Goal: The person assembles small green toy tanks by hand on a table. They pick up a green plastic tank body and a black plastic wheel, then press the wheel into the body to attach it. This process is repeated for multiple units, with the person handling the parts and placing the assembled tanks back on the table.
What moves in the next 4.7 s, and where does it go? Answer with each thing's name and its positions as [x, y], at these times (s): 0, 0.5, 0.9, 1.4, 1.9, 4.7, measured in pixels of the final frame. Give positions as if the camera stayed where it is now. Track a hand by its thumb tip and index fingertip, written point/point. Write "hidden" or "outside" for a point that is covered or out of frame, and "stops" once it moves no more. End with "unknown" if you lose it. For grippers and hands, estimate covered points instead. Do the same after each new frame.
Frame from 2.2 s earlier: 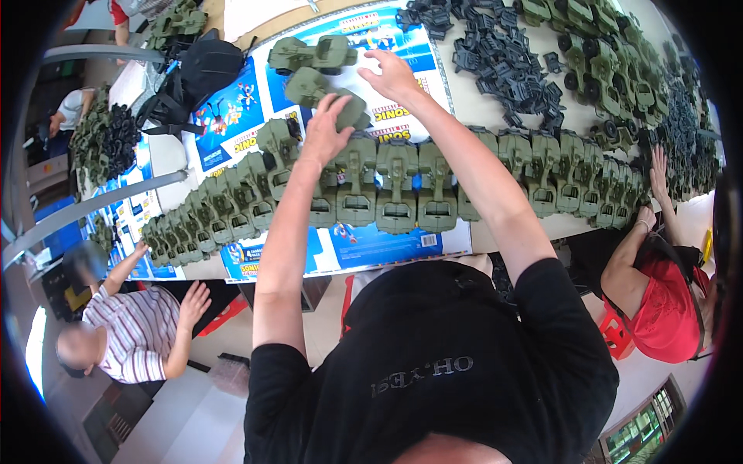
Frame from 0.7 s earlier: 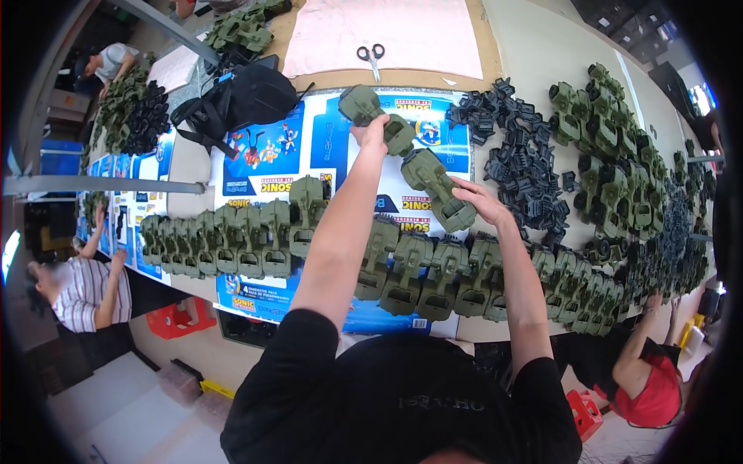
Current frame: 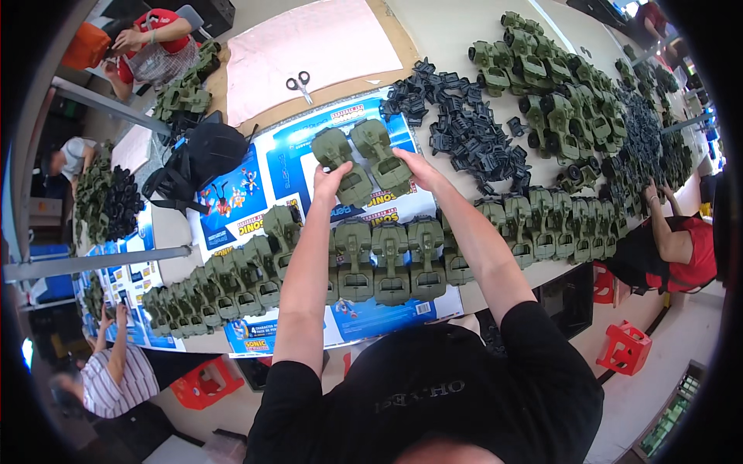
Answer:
green toy vehicle: [341, 166] [348, 164] [349, 161] [390, 102] [435, 19] hidden
green toy vehicle: [382, 157] [383, 155] [386, 152] [429, 92] [457, 16] hidden
left hand: [351, 162]/[334, 158] [328, 158]/[341, 162] [328, 161]/[339, 166] [336, 144]/[341, 145] [365, 205]/[369, 203] [274, 269]/[265, 282]
right hand: [394, 150]/[388, 155] [349, 171]/[372, 146] [353, 172]/[371, 161] [394, 115]/[406, 107] [435, 21]/[447, 19] [397, 145]/[395, 136]

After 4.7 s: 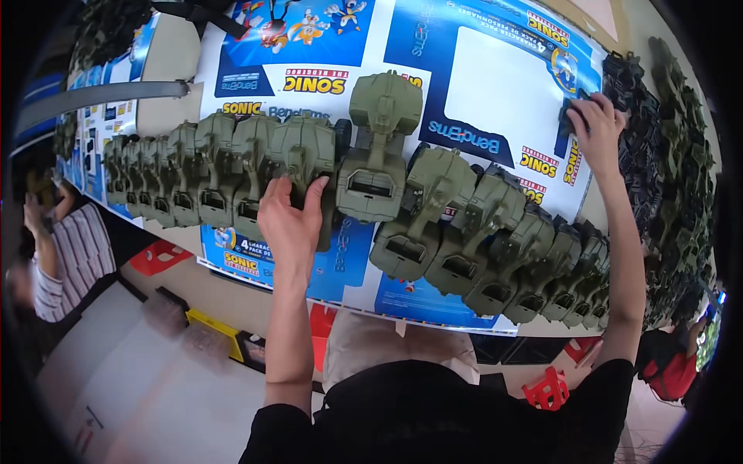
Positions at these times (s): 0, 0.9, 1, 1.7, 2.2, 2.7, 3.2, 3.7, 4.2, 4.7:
green toy vehicle: [303, 174] [321, 294] [321, 300] [419, 330] [461, 358] [461, 357] [458, 366] [467, 377] [474, 379] [464, 391]
black plastic grille part: [574, 116] [559, 128] [562, 112] [586, 287] [541, 370] [563, 341] [520, 391] [529, 381] [543, 352] [529, 365]
black plastic grille part: hidden [576, 109] [572, 100] [590, 121] [590, 121] [590, 121] [590, 121] hidden hidden hidden
left hand: [322, 175]/[295, 191] [301, 303]/[318, 252] [298, 300]/[316, 256] [421, 340]/[428, 300] [459, 372]/[477, 326] [458, 368]/[477, 322] [466, 386]/[482, 331] [471, 395]/[476, 338] [480, 399]/[469, 346] [471, 408]/[453, 357]
right hand: [575, 109]/[578, 98] [578, 124]/[584, 127] [544, 110]/[562, 121] [587, 295]/[599, 266] [526, 383]/[558, 354] [583, 350]/[569, 316] [520, 403]/[541, 361] [567, 376]/[536, 345] [585, 340]/[541, 326] [562, 350]/[501, 326]

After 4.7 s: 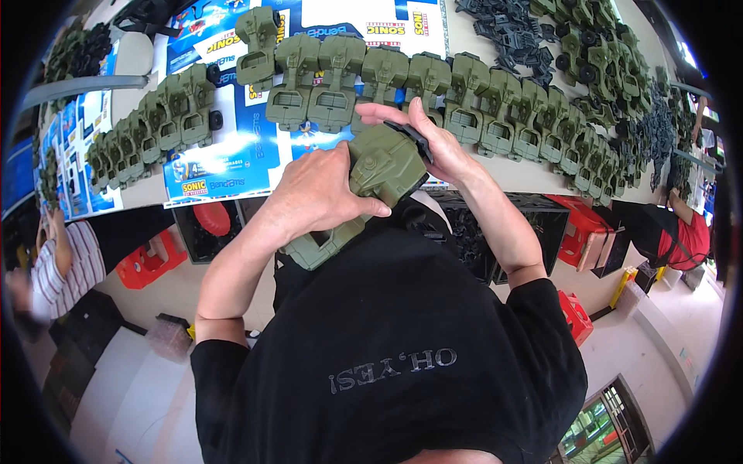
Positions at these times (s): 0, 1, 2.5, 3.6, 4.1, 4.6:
green toy vehicle: [362, 191] [352, 233] [354, 256] [338, 243] [328, 223] [307, 189]
black plastic grille part: [414, 140] [411, 232] [410, 262] [402, 208] [383, 200] [332, 161]
left hand: [381, 213]/[342, 164] [345, 233]/[353, 192] [334, 270]/[330, 225] [356, 281]/[341, 235] [329, 268]/[344, 210] [314, 236]/[336, 166]
right hand: [418, 95]/[363, 113] [420, 206]/[376, 190] [403, 222]/[354, 217] [382, 144]/[333, 194] [362, 138]/[323, 173] [387, 117]/[344, 123]

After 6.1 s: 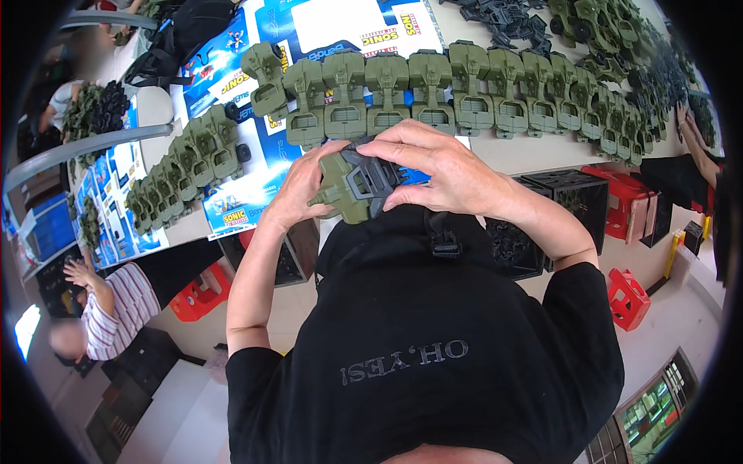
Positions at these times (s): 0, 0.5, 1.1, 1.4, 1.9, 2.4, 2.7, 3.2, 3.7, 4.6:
green toy vehicle: [340, 189] [345, 203] [376, 239] [379, 259] [378, 191] [379, 123] [415, 80] [632, 46] [631, 105] hidden
green toy vehicle: [266, 79] [266, 79] [266, 79] [266, 79] [266, 79] [266, 79] [266, 79] [266, 79] [266, 79] [250, 57]
black plastic grille part: [374, 177] [392, 159] [427, 217] [429, 246] [407, 195] [388, 100] hidden hidden hidden hidden
left hand: [342, 207]/[347, 145] [370, 232]/[352, 169] [384, 263]/[363, 204] [364, 268]/[366, 218] [375, 186]/[370, 150] [402, 141]/[380, 108] [414, 63]/[410, 61] [382, 106]/[380, 100] [327, 145]/[326, 143] [259, 28]/[231, 32]
right hand: [391, 205]/[363, 151] [407, 132]/[383, 140] [405, 159]/[375, 198] [409, 201]/[385, 218] [386, 130]/[368, 138] [436, 78]/[438, 49] [420, 142]/[455, 78] [618, 64]/[645, 73] [627, 94]/[642, 95] outside

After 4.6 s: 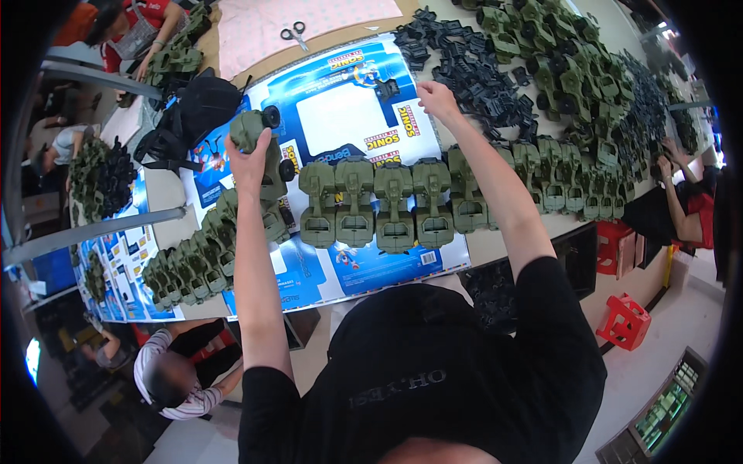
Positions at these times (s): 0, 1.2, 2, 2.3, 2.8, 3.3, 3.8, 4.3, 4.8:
green toy vehicle: [260, 153] [391, 311] [408, 317] [412, 324] [414, 320] [412, 323] [420, 326] [405, 318] [402, 311]
black plastic grille part: [387, 89] [435, 285] [447, 290] [458, 325] [456, 308] [457, 310] [458, 314] [452, 295] [452, 302]
left hand: [271, 133]/[241, 130] [428, 333]/[400, 281] [442, 338]/[407, 282] [438, 354]/[419, 302] [440, 348]/[419, 286] [444, 353]/[433, 292] [439, 351]/[423, 296] [443, 347]/[432, 283] [433, 339]/[427, 271]
right hand: [416, 89]/[420, 87] [448, 273]/[430, 265] [437, 244]/[413, 265] [447, 278]/[408, 294] [452, 275]/[414, 273] [450, 262]/[412, 282] [447, 269]/[409, 286] [438, 249]/[405, 275] [429, 271]/[414, 261]

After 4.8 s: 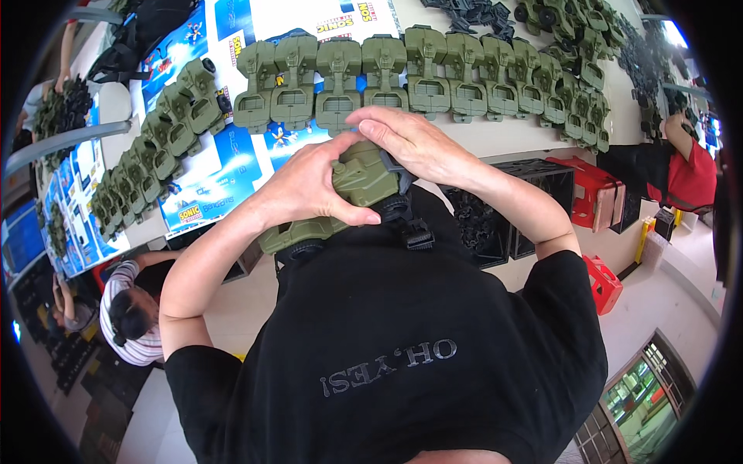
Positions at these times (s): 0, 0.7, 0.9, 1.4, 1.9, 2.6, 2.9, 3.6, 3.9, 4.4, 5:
green toy vehicle: [340, 197] [350, 221] [348, 232] [345, 211] [347, 217] [354, 216] [358, 201] [358, 241] [355, 245] [371, 83] [618, 84]
black plastic grille part: [398, 168] [407, 193] [407, 216] [404, 145] [412, 153] [425, 165] [419, 155] [420, 227] [410, 235] hidden hidden
left hand: [374, 223]/[369, 138] [382, 248]/[359, 166] [377, 273]/[368, 182] [394, 213]/[372, 151] [388, 235]/[362, 155] [388, 241]/[366, 161] [381, 233]/[367, 145] [359, 252]/[369, 189] [350, 255]/[363, 195] [389, 74]/[338, 43] [413, 104]/[406, 83]
right hand: [365, 119]/[353, 125] [392, 124]/[339, 156] [409, 165]/[348, 174] [404, 110]/[366, 129] [410, 116]/[363, 140] [427, 107]/[358, 108] [427, 118]/[370, 93] [410, 175]/[360, 191] [391, 189]/[352, 196] [395, 140]/[433, 68] [602, 94]/[620, 94]

